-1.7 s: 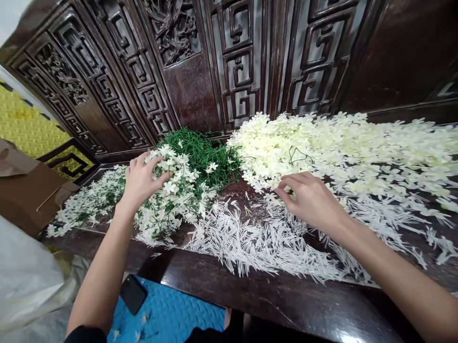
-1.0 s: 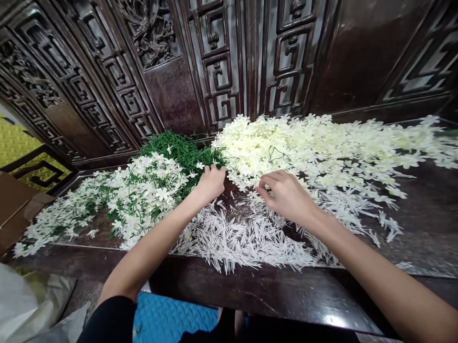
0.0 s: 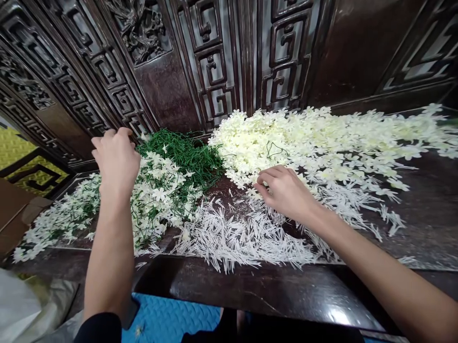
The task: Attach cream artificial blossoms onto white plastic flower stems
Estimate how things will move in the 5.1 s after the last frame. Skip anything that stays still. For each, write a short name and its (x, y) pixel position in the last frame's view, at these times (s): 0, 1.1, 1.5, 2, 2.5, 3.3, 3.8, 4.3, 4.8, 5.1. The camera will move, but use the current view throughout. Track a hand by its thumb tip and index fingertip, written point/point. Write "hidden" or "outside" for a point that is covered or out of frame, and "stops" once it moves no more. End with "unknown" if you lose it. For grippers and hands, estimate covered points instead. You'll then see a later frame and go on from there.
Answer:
thin green plastic stem: hidden hidden hidden (227, 185) (237, 193) (239, 200) (239, 201) (240, 206) (234, 218) (236, 200)
left hand: (137, 142)/(138, 131) (215, 169)/(217, 165) (221, 171)/(223, 162) (228, 184)/(231, 181) (237, 199)/(235, 194) (239, 206)/(235, 191) (237, 206)/(227, 189) (237, 206)/(234, 200) (235, 210)/(248, 210) (235, 195)/(228, 190)
right hand: (258, 185)/(256, 187) (270, 173)/(266, 163) (268, 177)/(265, 176) (267, 171)/(261, 160) (248, 193)/(237, 190) (241, 206)/(241, 209) (242, 207)/(242, 208) (241, 211)/(242, 213) (239, 209)/(242, 214) (240, 201)/(239, 207)

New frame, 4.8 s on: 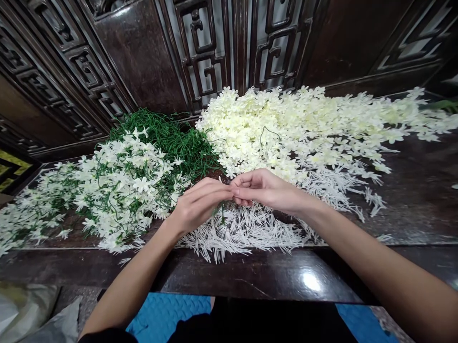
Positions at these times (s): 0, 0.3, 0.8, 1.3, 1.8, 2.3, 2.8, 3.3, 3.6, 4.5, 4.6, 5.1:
thin green plastic stem: (224, 208) (226, 188) (231, 186) (231, 190) (221, 183) (217, 174) (218, 176) (223, 182) (218, 182) (223, 186) (223, 187) (227, 189)
cream artificial blossom: hidden hidden hidden hidden hidden hidden (249, 182) (239, 181) (223, 181) (233, 188) stops
left hand: (225, 199)/(240, 199) (225, 183)/(218, 177) (217, 193)/(229, 195) (216, 193)/(236, 193) (223, 186)/(225, 194) (216, 177)/(217, 166) (210, 172)/(206, 171) (226, 185)/(226, 181) (225, 184)/(220, 176) (229, 191)/(231, 183) (230, 192)/(232, 186) (233, 197)/(235, 189)
right hand: (230, 198)/(233, 203) (230, 188)/(229, 195) (229, 194)/(234, 197) (229, 199)/(239, 206) (244, 177)/(237, 183) (254, 166)/(249, 164) (248, 188)/(244, 183) (242, 179)/(236, 176) (237, 182)/(233, 180) (239, 187)/(230, 183) (239, 188)/(230, 184) (238, 191)/(235, 184)

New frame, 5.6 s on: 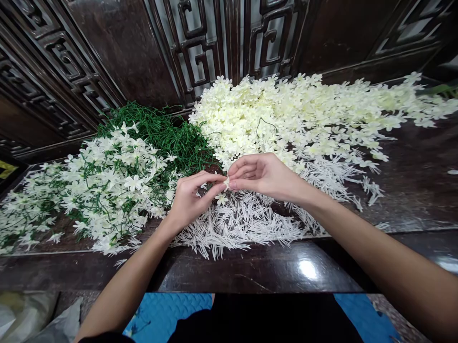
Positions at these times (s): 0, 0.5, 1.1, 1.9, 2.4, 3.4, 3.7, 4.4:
thin green plastic stem: (222, 183) (214, 175) (214, 177) (214, 177) (214, 175) (218, 177) stops
cream artificial blossom: (227, 183) (217, 174) (219, 177) (220, 177) (218, 174) (223, 179) (228, 177) (232, 175)
left hand: (226, 188)/(231, 182) (215, 177)/(216, 174) (218, 182)/(216, 175) (220, 182)/(218, 175) (218, 180)/(215, 174) (221, 182)/(217, 172) (221, 182)/(220, 175) (215, 175)/(219, 169)
right hand: (228, 189)/(227, 180) (230, 208)/(225, 202) (230, 183)/(228, 176) (232, 177)/(224, 179) (226, 190)/(220, 176) (221, 191)/(222, 176) (225, 182)/(223, 181) (231, 180)/(230, 181)

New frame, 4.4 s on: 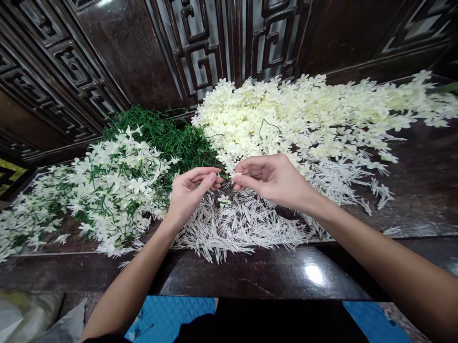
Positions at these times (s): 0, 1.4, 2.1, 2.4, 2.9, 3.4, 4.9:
thin green plastic stem: (224, 179) (229, 189) (228, 193) (228, 194) (225, 185) (220, 178) (223, 178)
cream artificial blossom: (235, 177) (232, 184) (229, 187) (230, 189) (227, 180) (225, 178) hidden
cream artificial blossom: (224, 200) (224, 200) (224, 200) (224, 200) (224, 200) (224, 200) (226, 184)
left hand: (218, 177)/(222, 172) (227, 186)/(230, 193) (227, 189)/(234, 195) (228, 190)/(233, 196) (222, 182)/(227, 184) (219, 181)/(223, 179) (223, 184)/(224, 176)
right hand: (235, 183)/(234, 184) (234, 188)/(231, 194) (230, 189)/(229, 196) (232, 189)/(229, 198) (229, 194)/(224, 174) (234, 186)/(226, 181) (227, 187)/(226, 183)

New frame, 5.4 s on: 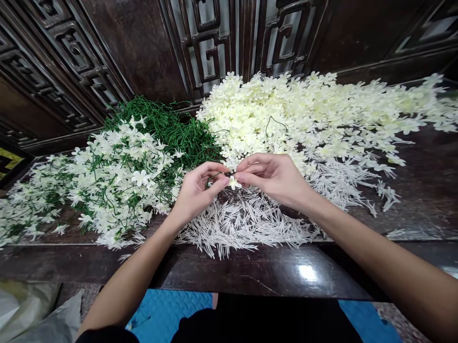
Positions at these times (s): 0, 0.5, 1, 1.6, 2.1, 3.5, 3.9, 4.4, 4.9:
thin green plastic stem: (228, 175) (230, 176) hidden hidden hidden hidden (224, 171) (218, 172) (213, 173)
cream artificial blossom: (234, 183) (234, 181) (230, 178) (232, 179) (232, 179) (228, 177) (236, 166) (232, 171) (230, 167)
cream artificial blossom: hidden hidden hidden hidden hidden (229, 178) (230, 195) stops
left hand: (231, 181)/(230, 173) (230, 181)/(234, 179) (226, 178)/(236, 176) (229, 181)/(241, 177) (228, 182)/(242, 177) (218, 171)/(223, 173) (219, 172)/(222, 170) (227, 176)/(229, 171) (227, 172)/(223, 168)
right hand: (234, 180)/(235, 174) (233, 176)/(245, 175) (236, 182)/(238, 171) (236, 182)/(241, 175) (237, 182)/(241, 176) (240, 185)/(245, 177) (243, 175)/(247, 168) (242, 183)/(241, 176) (252, 187)/(237, 188)

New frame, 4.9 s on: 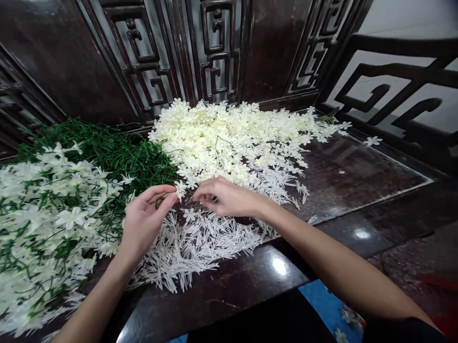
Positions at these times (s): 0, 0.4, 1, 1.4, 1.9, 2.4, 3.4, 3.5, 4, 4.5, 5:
thin green plastic stem: (162, 200) hidden hidden hidden hidden hidden (177, 201) (177, 201) (178, 206) (178, 205) (179, 197)
cream artificial blossom: (180, 190) (173, 194) (180, 198) (181, 200) (182, 201) (181, 201) (183, 200) (186, 199) (185, 204) (182, 204) (187, 196)
small white plastic stem: hidden (194, 208) (183, 206) (183, 203) hidden hidden hidden hidden hidden hidden hidden
left hand: (176, 196)/(173, 192) (173, 197)/(175, 196) (179, 204)/(181, 199) (181, 205)/(182, 202) (183, 205)/(184, 200) (181, 204)/(185, 200) (173, 200)/(176, 193) (162, 196)/(170, 189) (162, 196)/(169, 194) (185, 210)/(182, 194) (172, 202)/(179, 199)
right hand: (205, 205)/(192, 209) (194, 205)/(193, 204) (189, 212)/(188, 202) (189, 207)/(184, 208) (187, 204)/(180, 206) (187, 206)/(181, 203) (186, 207)/(179, 203) (188, 202)/(183, 201) (185, 209)/(178, 208) (185, 205)/(176, 205) (189, 200)/(184, 201)

